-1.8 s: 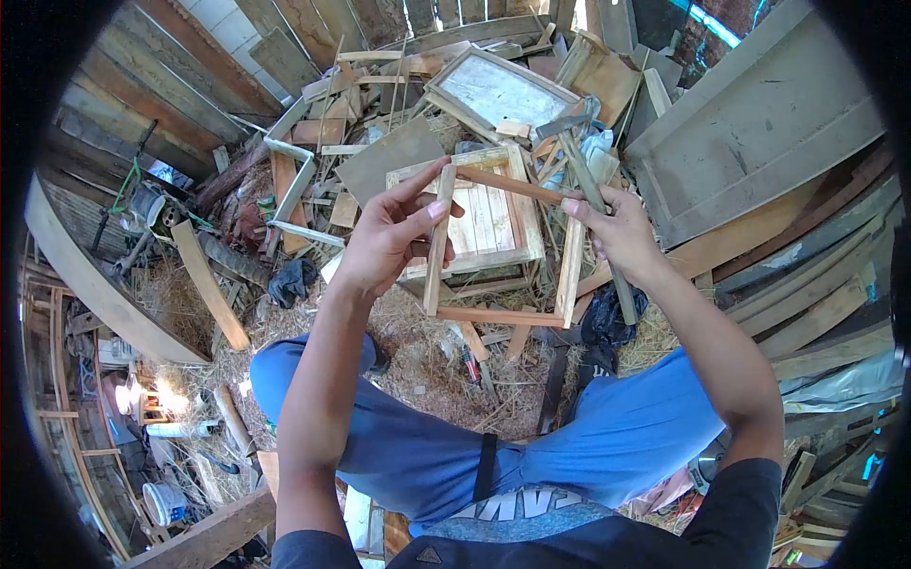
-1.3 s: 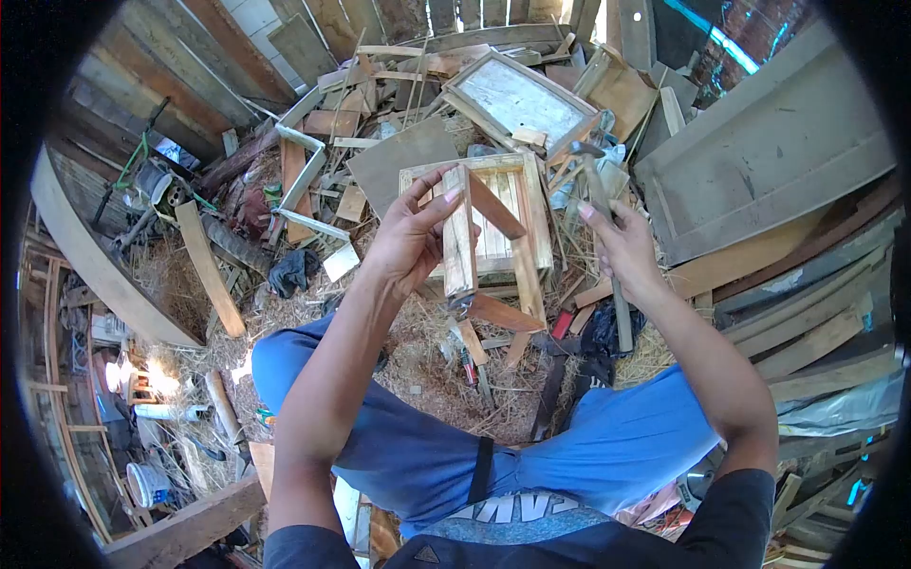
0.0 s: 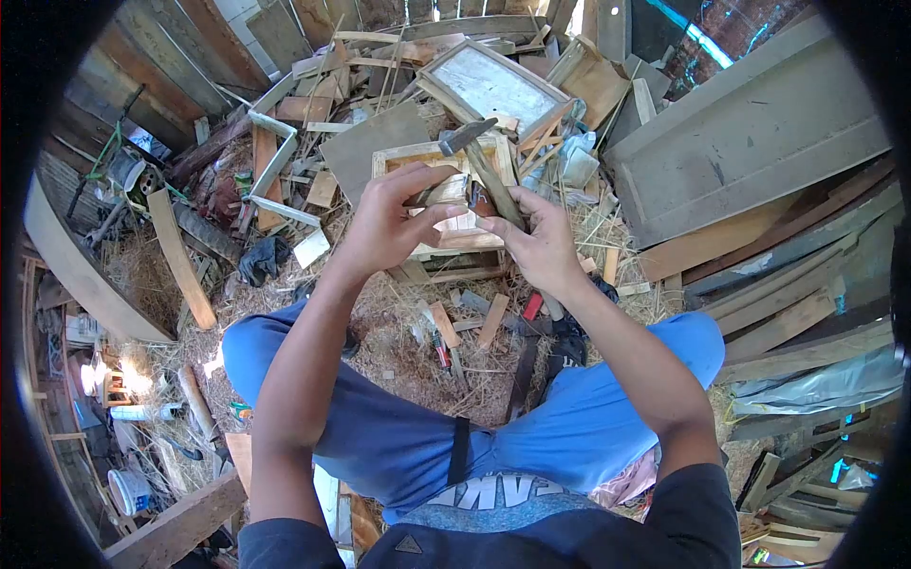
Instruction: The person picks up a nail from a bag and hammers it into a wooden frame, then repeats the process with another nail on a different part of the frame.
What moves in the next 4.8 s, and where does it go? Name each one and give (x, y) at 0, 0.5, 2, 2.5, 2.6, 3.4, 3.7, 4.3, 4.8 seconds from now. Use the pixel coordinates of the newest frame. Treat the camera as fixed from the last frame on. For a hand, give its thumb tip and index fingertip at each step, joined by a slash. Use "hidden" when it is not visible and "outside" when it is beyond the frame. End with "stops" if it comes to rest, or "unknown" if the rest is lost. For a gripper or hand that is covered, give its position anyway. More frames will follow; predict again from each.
wooden-handled hammer: (498, 196) (497, 201) (513, 221) (514, 224) (515, 225) (520, 208) (516, 208) (516, 214) (516, 203)
left hand: (456, 209)/(455, 172) (456, 213)/(458, 183) (465, 179)/(465, 172) (447, 137)/(459, 159) (453, 143)/(461, 165) (427, 122)/(462, 147) (484, 191)/(476, 169) (479, 207)/(468, 183) (478, 196)/(468, 169)
right hand: (479, 219)/(482, 200) (480, 222)/(485, 199) (490, 209)/(485, 203) (491, 210)/(482, 204) (491, 211)/(484, 205) (501, 200)/(500, 190) (488, 207)/(493, 193) (492, 207)/(495, 196) (489, 194)/(492, 177)

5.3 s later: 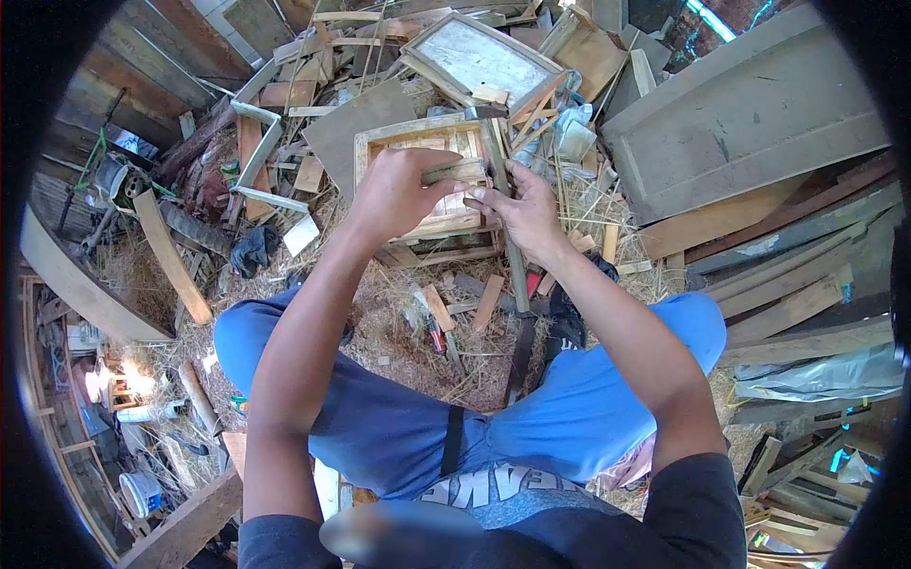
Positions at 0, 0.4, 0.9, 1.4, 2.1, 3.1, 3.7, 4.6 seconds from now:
small rectangular wooden frame: (455, 189) (458, 189) (458, 189) (453, 191) (453, 193) (450, 188) (476, 166) (480, 162)
wooden-handled hammer: (501, 188) (501, 190) (502, 189) (544, 191) (572, 146) (553, 194) (581, 174) (598, 163)
left hand: (458, 187)/(447, 157) (458, 190)/(447, 160) (463, 184)/(452, 157) (458, 187)/(453, 163) (456, 189)/(450, 164) (454, 187)/(445, 159) (421, 150)/(426, 115) (401, 138)/(413, 104)
right hand: (474, 185)/(476, 166) (475, 189)/(477, 169) (475, 187)/(479, 168) (567, 204)/(553, 165) (574, 194)/(555, 145) (568, 217)/(553, 184) (549, 151)/(555, 153) (573, 143)/(573, 145)

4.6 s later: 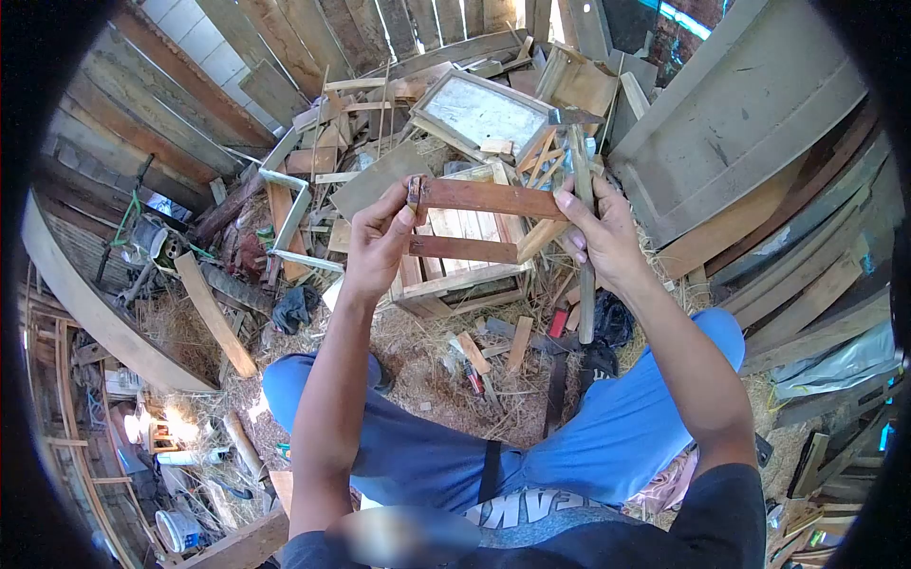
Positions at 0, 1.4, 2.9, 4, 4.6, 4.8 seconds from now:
small rectangular wooden frame: (481, 219) (451, 220) (462, 245) stops
wooden-handled hammer: (584, 202) (580, 235) (529, 236) (524, 224) (586, 168) (529, 230)
left hand: (412, 207)/(419, 174) (418, 208)/(418, 181) (444, 242)/(445, 217) stops
right hand: (557, 189)/(560, 190) (566, 191)/(561, 200) (544, 259)/(531, 228) (543, 256)/(530, 219) (578, 208)/(573, 167) (552, 248)/(535, 215)

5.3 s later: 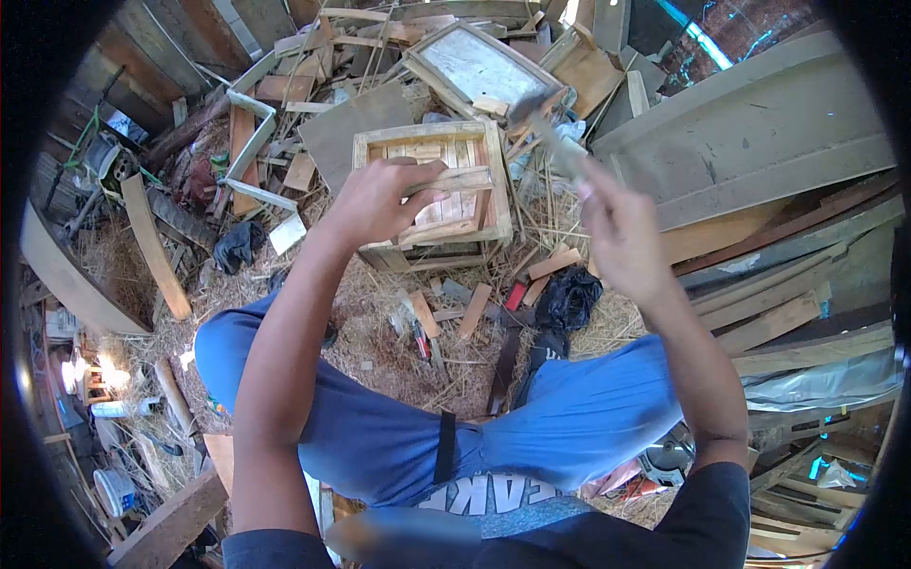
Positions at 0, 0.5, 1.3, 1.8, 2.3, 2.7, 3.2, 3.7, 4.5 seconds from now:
small rectangular wooden frame: (454, 195) (453, 197) (453, 211) (470, 184) (480, 183) (491, 192) (496, 197) stops
wooden-handled hammer: (567, 156) (603, 127) (559, 216) (557, 211) (566, 207) (585, 187) (577, 175) (585, 170) (581, 167)
left hand: (437, 193)/(441, 165) (434, 197)/(438, 170) (416, 136)/(416, 154) (377, 108)/(415, 107) (431, 134)/(411, 95) (437, 138)/(421, 97) (448, 145)/(424, 101) (460, 168)/(440, 103) (459, 150)/(439, 105)
right hand: (575, 194)/(565, 156) (611, 160)/(604, 113) (527, 196)/(535, 201) (529, 184)/(524, 190) (560, 163)/(546, 172) (582, 150)/(573, 139) (562, 154)/(551, 143) (571, 150)/(562, 140) (567, 150)/(555, 145)

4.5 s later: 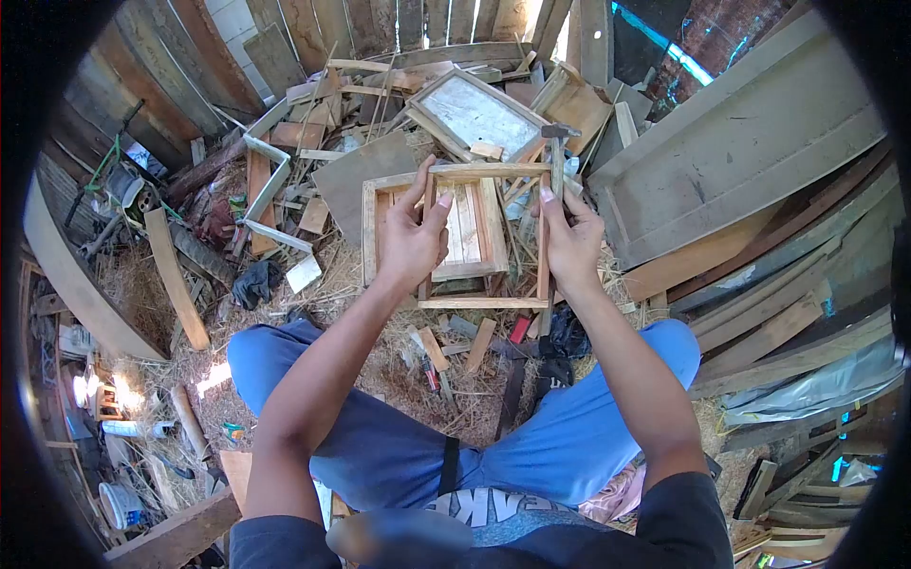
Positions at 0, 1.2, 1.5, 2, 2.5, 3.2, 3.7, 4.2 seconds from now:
small rectangular wooden frame: (485, 235) (454, 224) (447, 230) (444, 231) (444, 234) stops
wooden-handled hammer: (558, 202) (531, 228) (511, 234) (497, 234) (494, 238) (492, 245) stops
left hand: (450, 195)/(432, 156) (439, 194)/(428, 174) (440, 216)/(435, 182) (444, 218)/(435, 196) (442, 228)/(440, 203) (446, 234)/(441, 212) stops
right hand: (544, 188)/(535, 184) (505, 214)/(504, 201) (483, 225)/(486, 215) (468, 233)/(474, 218) (468, 238)/(473, 221) (468, 246)/(470, 230) stops

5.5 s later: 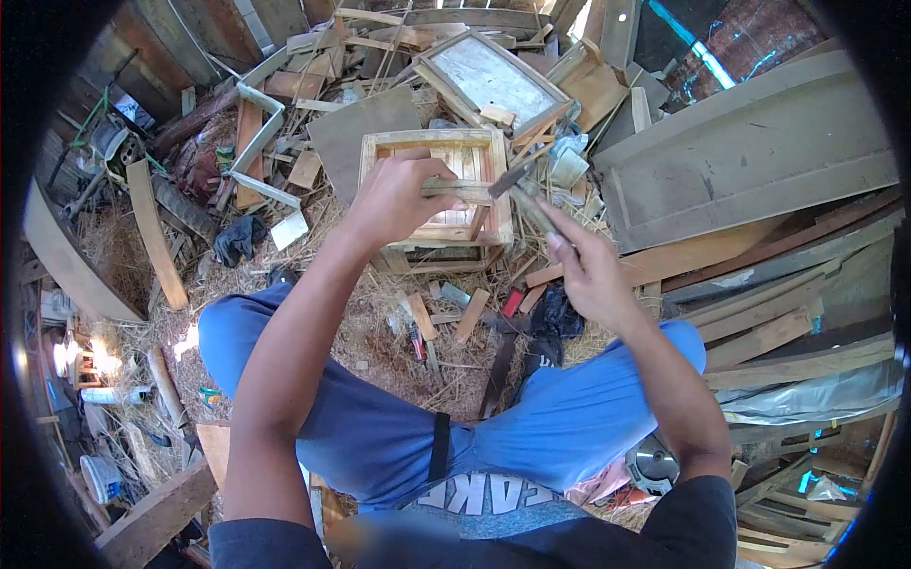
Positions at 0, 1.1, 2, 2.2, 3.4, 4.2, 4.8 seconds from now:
wooden-handled hammer: (539, 218) (577, 150) (568, 152) (554, 204) (547, 283) (525, 311) (525, 311)
black plastic bag: (558, 312) (558, 312) (558, 312) (558, 312) (558, 312) (622, 295) (607, 294)
right hand: (554, 237)/(540, 198) (583, 191)/(566, 137) (583, 189)/(565, 128) (560, 218)/(548, 175) (545, 258)/(545, 252) (556, 282)/(566, 271) (564, 309)/(562, 295)

